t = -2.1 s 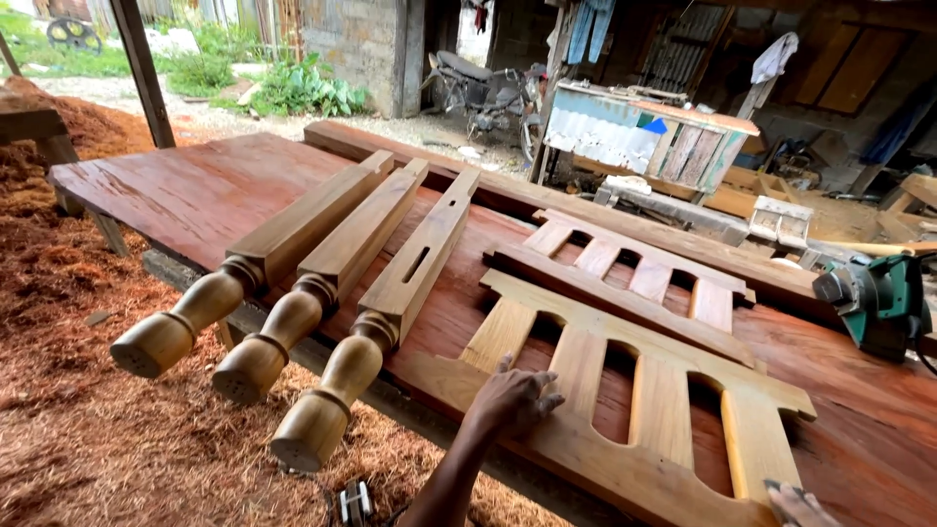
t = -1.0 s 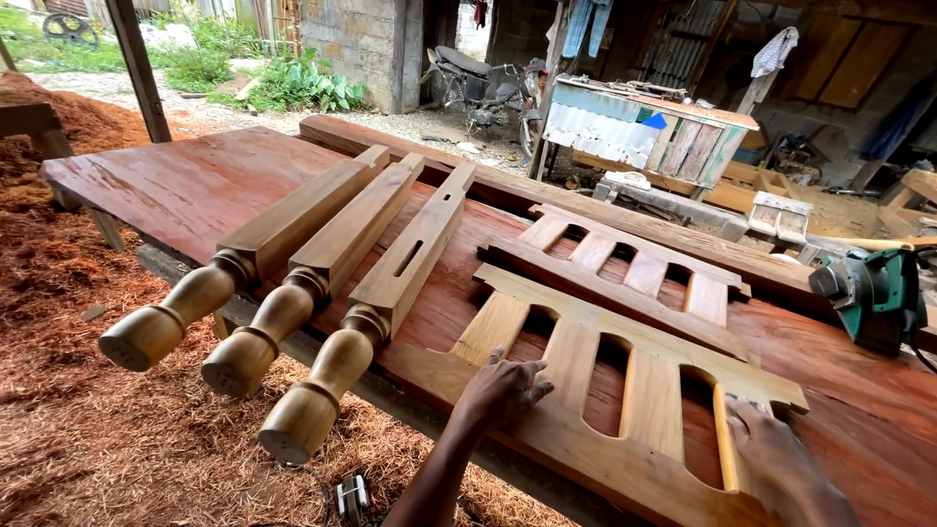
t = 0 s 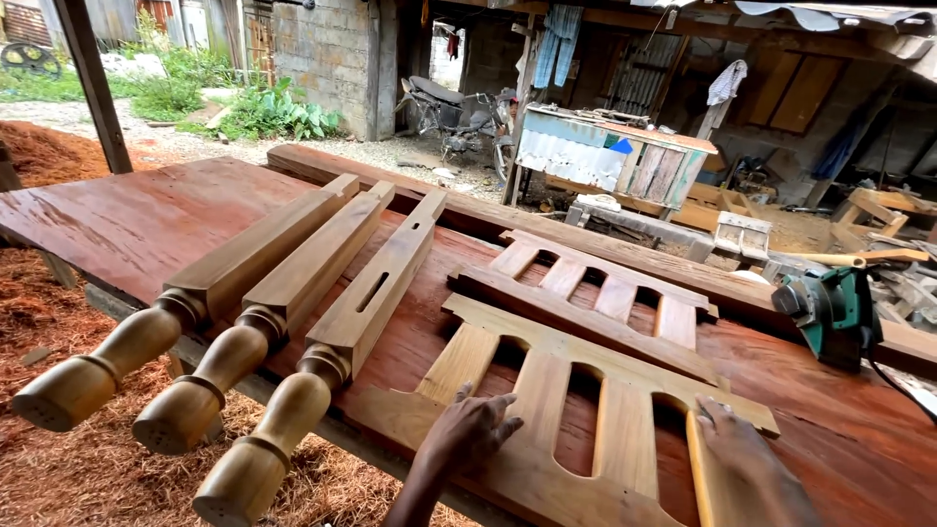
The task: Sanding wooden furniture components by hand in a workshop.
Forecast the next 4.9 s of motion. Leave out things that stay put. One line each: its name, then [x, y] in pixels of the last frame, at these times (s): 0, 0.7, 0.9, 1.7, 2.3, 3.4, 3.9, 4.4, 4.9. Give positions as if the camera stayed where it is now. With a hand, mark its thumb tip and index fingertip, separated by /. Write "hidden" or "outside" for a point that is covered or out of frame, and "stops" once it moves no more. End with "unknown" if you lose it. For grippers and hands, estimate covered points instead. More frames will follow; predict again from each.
small folded piece of sandpaper: [710, 408] [746, 513] [727, 451] [735, 483] [714, 410] [746, 485] [741, 480] [733, 411] [753, 498]
right hand: [699, 417]/[698, 396] outside/[733, 507] [726, 472]/[712, 446] [733, 512]/[720, 475] [711, 426]/[700, 407] [736, 509]/[736, 477] [742, 503]/[737, 471] [727, 419]/[724, 401] [760, 522]/[747, 484]

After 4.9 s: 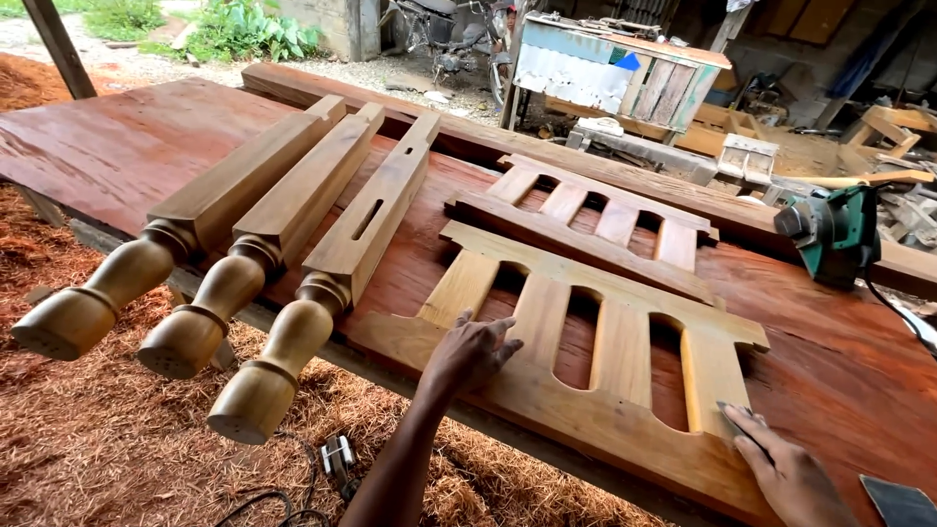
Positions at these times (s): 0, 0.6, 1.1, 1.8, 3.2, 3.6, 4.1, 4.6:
small folded piece of sandpaper: [735, 417] [739, 360] [754, 412] [757, 420] [749, 416] [759, 446] [738, 377] [741, 393]
right hand: [739, 437]/[730, 405] [735, 373]/[732, 351] [754, 413]/[749, 385] [746, 424]/[750, 397] [749, 422]/[741, 398] [763, 458]/[749, 431] [739, 382]/[732, 370] [743, 397]/[736, 383]

